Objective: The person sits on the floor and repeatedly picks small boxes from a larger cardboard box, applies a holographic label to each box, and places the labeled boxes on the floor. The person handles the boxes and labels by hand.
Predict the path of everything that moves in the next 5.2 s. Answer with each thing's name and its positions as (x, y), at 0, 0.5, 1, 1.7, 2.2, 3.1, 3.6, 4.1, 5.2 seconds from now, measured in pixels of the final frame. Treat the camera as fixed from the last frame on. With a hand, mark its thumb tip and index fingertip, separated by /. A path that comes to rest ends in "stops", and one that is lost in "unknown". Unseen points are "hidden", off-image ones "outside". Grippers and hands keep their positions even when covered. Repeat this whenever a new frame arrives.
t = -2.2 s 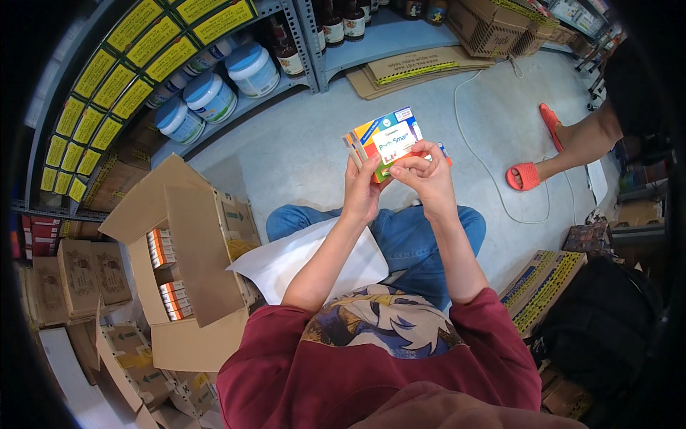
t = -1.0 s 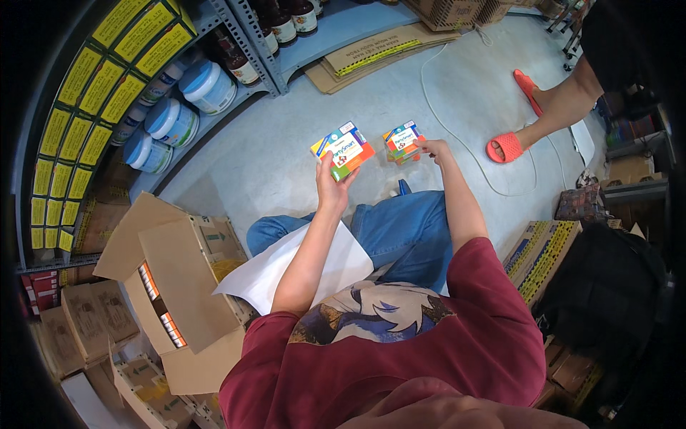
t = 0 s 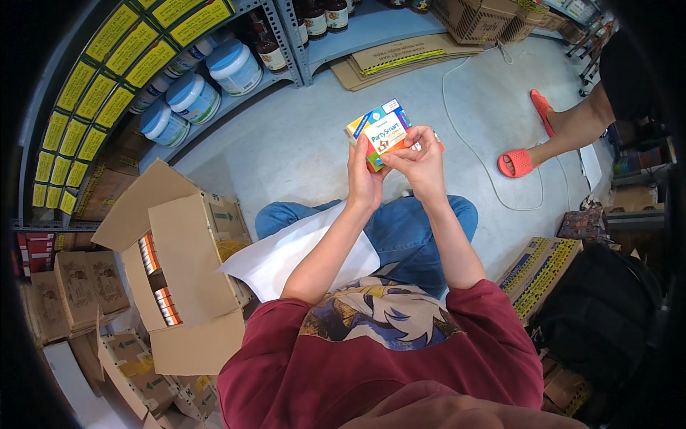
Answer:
small bunch of PartySmart boxes: (381, 134) (396, 129) (436, 138) (433, 143) (432, 143) (432, 143) (432, 143) (432, 143) hidden
stack of PartySmart boxes: (148, 253) (148, 253) (148, 253) (159, 252) (131, 259) (347, 169) (346, 149) (345, 148) (359, 153)
colourful PartySmart box: hidden hidden hidden hidden hidden (349, 169) (358, 148) (359, 148) (432, 136)
left hand: (358, 135)/(373, 128) (376, 129)/(385, 123) (155, 235)/(164, 234) (161, 270)/(150, 245) (158, 265)/(131, 269) (320, 189)/(301, 153) (352, 159)/(309, 139) (354, 159)/(310, 136) (357, 141)/(337, 143)
right hand: (384, 156)/(407, 138) (411, 138)/(421, 121) (448, 137)/(460, 133) (447, 131)/(453, 125) (352, 143)/(350, 134) (365, 163)/(366, 122) (364, 181)/(378, 154) (359, 178)/(373, 151) (442, 134)/(448, 136)

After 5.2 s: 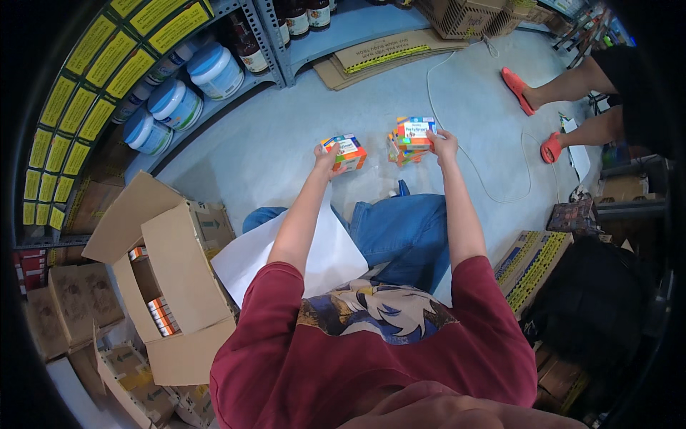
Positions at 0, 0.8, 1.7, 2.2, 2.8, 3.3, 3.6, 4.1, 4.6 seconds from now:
colourful PartySmart box: (343, 151) (336, 160) (336, 160) (336, 160) (336, 160) (344, 155) (349, 133) (351, 135) (423, 129)
holographic label sheet: hidden (304, 252) (305, 258) (297, 255) (278, 251) (269, 255) stops
white backing sheet: (295, 257) (313, 285) (326, 276) (321, 277) (325, 253) stops
small holographic label: hidden hidden hidden hidden hidden (375, 172) (357, 154) (353, 158) hidden
left hand: (340, 142)/(320, 145) (275, 275)/(264, 256) (281, 268)/(275, 258) (273, 268)/(266, 263) (258, 250)/(252, 230) (342, 177)/(333, 143) (353, 162)/(330, 111) (359, 162)/(330, 107) (411, 150)/(404, 106)
right hand: (426, 131)/(433, 132) (319, 246)/(297, 222) (294, 257)/(284, 243) (273, 256)/(264, 250) (291, 257)/(286, 254) (380, 167)/(379, 166) (364, 151)/(362, 151) (364, 153)/(364, 154) (434, 140)/(447, 126)

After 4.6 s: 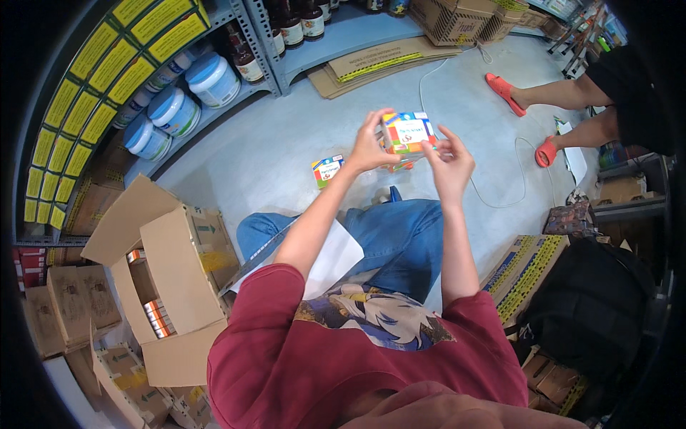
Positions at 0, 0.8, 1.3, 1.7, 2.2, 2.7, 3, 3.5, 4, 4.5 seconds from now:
stack of PartySmart boxes: (328, 171) (352, 137) (381, 134) (384, 136) (392, 135) (403, 140) (400, 155) hidden hidden hidden
stack of PartySmart boxes: (159, 317) (159, 317) (159, 317) (159, 317) (159, 317) (159, 317) (159, 317) (159, 317) (156, 315) (121, 258)
left hand: (402, 156)/(394, 113) (351, 162)/(338, 130) (380, 163)/(363, 105) (377, 165)/(365, 103) (390, 160)/(375, 105) (397, 157)/(383, 104) (151, 195)/(147, 190) (170, 325)/(165, 291) (165, 321)/(162, 286) (128, 239)/(105, 210)
right hand: (423, 144)/(436, 130) (407, 159)/(413, 146) (384, 158)/(404, 147) (384, 162)/(403, 145) (382, 162)/(409, 145) (443, 157)/(454, 146) (401, 148)/(407, 133) (318, 158)/(319, 142) (313, 175)/(311, 160) (290, 199)/(284, 181)

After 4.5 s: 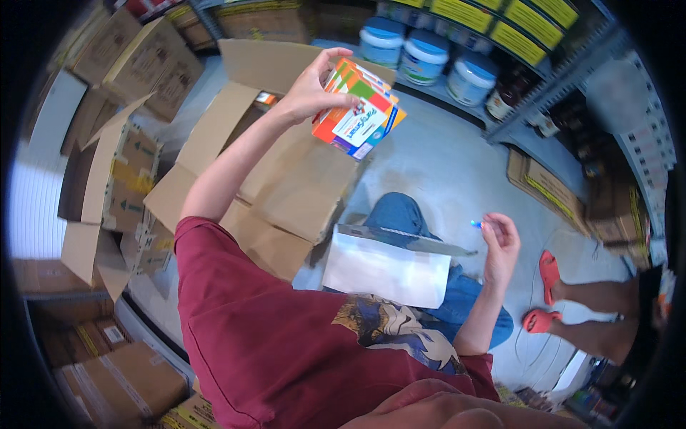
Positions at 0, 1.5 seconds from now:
stack of PartySmart boxes: (357, 110) (527, 239)
left hand: (355, 101)/(347, 54) (511, 236)/(502, 211)
right hand: (483, 228)/(489, 215) (517, 253)/(528, 260)

